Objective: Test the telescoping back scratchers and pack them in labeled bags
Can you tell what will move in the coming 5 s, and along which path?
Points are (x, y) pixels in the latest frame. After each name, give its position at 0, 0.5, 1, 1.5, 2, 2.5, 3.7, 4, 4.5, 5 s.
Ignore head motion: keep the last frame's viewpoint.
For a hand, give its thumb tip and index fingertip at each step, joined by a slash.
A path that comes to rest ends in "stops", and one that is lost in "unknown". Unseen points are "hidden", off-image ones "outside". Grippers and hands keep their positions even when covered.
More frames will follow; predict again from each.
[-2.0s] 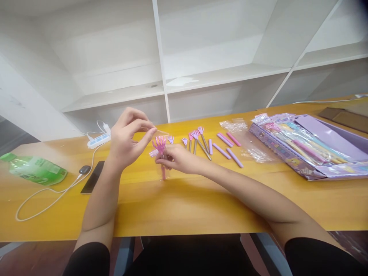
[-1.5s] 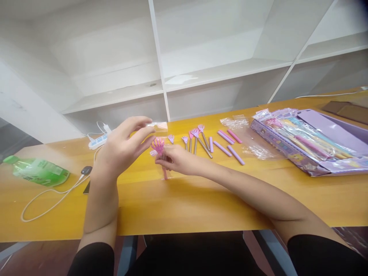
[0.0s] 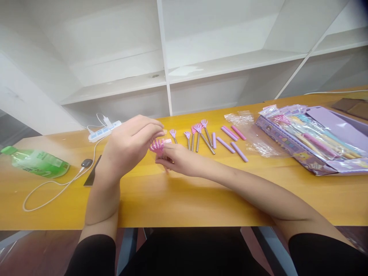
pink back scratcher in a clear bag: (162, 153) (157, 156) (156, 154) (158, 154) (159, 153) (157, 150) (151, 152) stops
pink label card: hidden hidden hidden hidden (173, 150) (173, 149) (162, 109) (153, 104) (146, 108) (142, 119)
left hand: (161, 132)/(164, 135) (133, 120)/(148, 119) (137, 110)/(144, 114) (142, 119)/(151, 121) (145, 115)/(153, 114) (142, 110)/(151, 110) (135, 108)/(151, 109) (126, 102)/(149, 111) (124, 103)/(148, 111) (123, 102)/(148, 114)
right hand: (156, 161)/(165, 166) (153, 167)/(160, 166) (153, 163)/(160, 165) (155, 164)/(159, 165) (168, 134)/(168, 144) (176, 152)/(174, 148) (166, 107)/(173, 86) (160, 103)/(163, 94) (151, 104)/(153, 96) (142, 110)/(138, 114)

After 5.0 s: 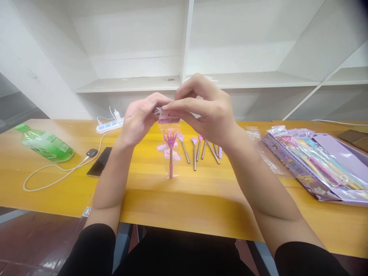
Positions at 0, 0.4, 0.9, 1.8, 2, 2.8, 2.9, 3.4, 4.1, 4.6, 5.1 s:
pink back scratcher in a clear bag: (171, 149) (171, 149) (171, 149) (173, 150) (173, 150) (174, 149) (174, 149) (178, 146) stops
pink label card: (168, 117) (168, 117) (168, 118) (165, 124) (166, 125) (170, 126) (171, 125) (178, 123) (181, 120) (180, 120) (179, 122)
left hand: (157, 98)/(173, 112) (164, 106)/(174, 111) (166, 109)/(174, 113) (163, 111)/(176, 106) (163, 112)/(176, 107) (167, 108)/(179, 104) (168, 108)/(178, 93) (182, 142)/(179, 142) (183, 132)/(182, 127) (175, 121)/(170, 127) (175, 124)/(171, 130)
right hand: (171, 108)/(163, 111) (174, 109)/(161, 115) (168, 113)/(163, 119) (174, 124)/(165, 126) (172, 126)/(166, 122) (167, 135)/(174, 103) (168, 134)/(172, 105) (185, 123)/(170, 117) (183, 123)/(176, 106) (186, 124)/(175, 110) (185, 124)/(177, 127)

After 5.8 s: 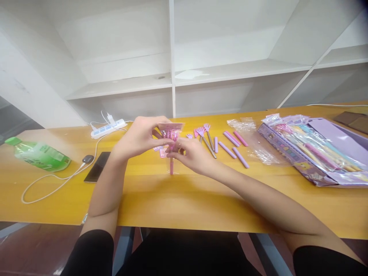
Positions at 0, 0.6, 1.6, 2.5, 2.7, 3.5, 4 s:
pink back scratcher in a clear bag: (171, 148) (173, 153) (195, 125) (204, 122) (204, 125) (196, 85) (200, 76)
pink label card: (171, 127) (171, 140) (213, 90) (240, 84) (238, 87) (215, 22) outside
left hand: (176, 143)/(175, 131) (176, 148)/(168, 146) (174, 160)/(186, 144) (174, 176)/(189, 153) (180, 159)/(181, 158) (189, 138)/(190, 123) (188, 143)/(188, 125)
right hand: (167, 154)/(171, 156) (168, 158)/(168, 159) (185, 132)/(189, 131) (216, 101)/(214, 108) (212, 103)/(212, 111) (186, 140)/(189, 142) (191, 141)/(189, 150)

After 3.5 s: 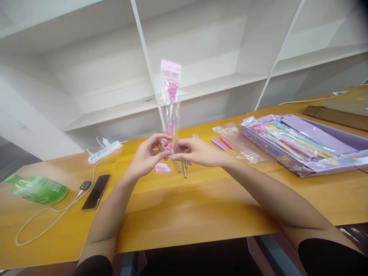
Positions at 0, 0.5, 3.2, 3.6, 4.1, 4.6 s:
pink back scratcher in a clear bag: (171, 110) (170, 104) (281, 140) stops
pink label card: (171, 71) (167, 53) hidden hidden hidden hidden
left hand: (172, 153)/(172, 140) (170, 157)/(167, 142) (208, 195)/(211, 200) (207, 196)/(211, 201) (207, 196)/(211, 200) (203, 187)/(206, 189)
right hand: (169, 156)/(174, 156) (172, 156)/(174, 163) (307, 135)/(305, 136) (293, 131)/(290, 131) (193, 148)/(196, 147) (183, 151)/(187, 147)

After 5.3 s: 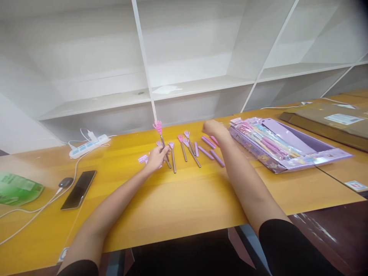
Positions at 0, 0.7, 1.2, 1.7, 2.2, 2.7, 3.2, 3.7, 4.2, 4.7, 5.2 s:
pink telescoping back scratcher: (163, 141) (139, 122) (95, 104) (87, 106) (107, 108) (111, 106) (118, 94) (171, 108) (162, 119) (161, 121) (158, 126)
pink handle grip: (214, 140) (218, 142) (157, 150) (151, 147) (156, 145) (155, 143) (146, 146) (136, 131) (119, 134) (119, 137) (127, 137)
left hand: (170, 145)/(170, 152) (152, 128)/(154, 135) (121, 111)/(127, 113) (111, 112)/(116, 112) (129, 114)/(130, 117) (134, 117)/(133, 120) (148, 126)/(148, 124) (148, 133)/(152, 135) (122, 126)/(129, 129) (113, 125)/(126, 134) (120, 127)/(132, 138)
right hand: (196, 134)/(200, 131) (202, 135)/(206, 132) (159, 151)/(168, 154) (151, 150)/(162, 154) (154, 146)/(166, 152) (153, 143)/(162, 148) (148, 139)/(153, 145) (181, 91)/(175, 94) (187, 97)/(191, 112) (187, 96)/(196, 113) (174, 106)/(184, 121)

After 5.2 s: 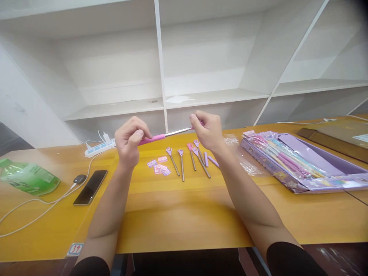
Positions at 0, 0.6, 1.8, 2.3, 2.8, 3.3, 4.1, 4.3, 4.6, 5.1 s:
pink telescoping back scratcher: (178, 131) (178, 133) (164, 133) (167, 130) (167, 126) (167, 111) (175, 106) (177, 106) (181, 106) (184, 108)
pink handle grip: (152, 139) (156, 139) (144, 139) hidden hidden hidden (79, 118) (80, 118) (83, 120) (89, 121)
left hand: (144, 130)/(151, 141) (146, 132)/(152, 143) (151, 141)/(150, 138) (161, 133)/(159, 132) (156, 126)/(155, 128) (112, 118)/(113, 119) (95, 119)/(84, 120) (96, 118)/(85, 121) (98, 121)/(87, 125) (103, 120)/(93, 126)
right hand: (190, 115)/(199, 129) (185, 119)/(197, 131) (174, 134)/(176, 133) (174, 129)/(173, 130) (179, 124)/(180, 127) (219, 105)/(217, 111) (261, 100)/(253, 100) (264, 99)/(258, 99) (267, 102)/(263, 100) (270, 103)/(263, 102)

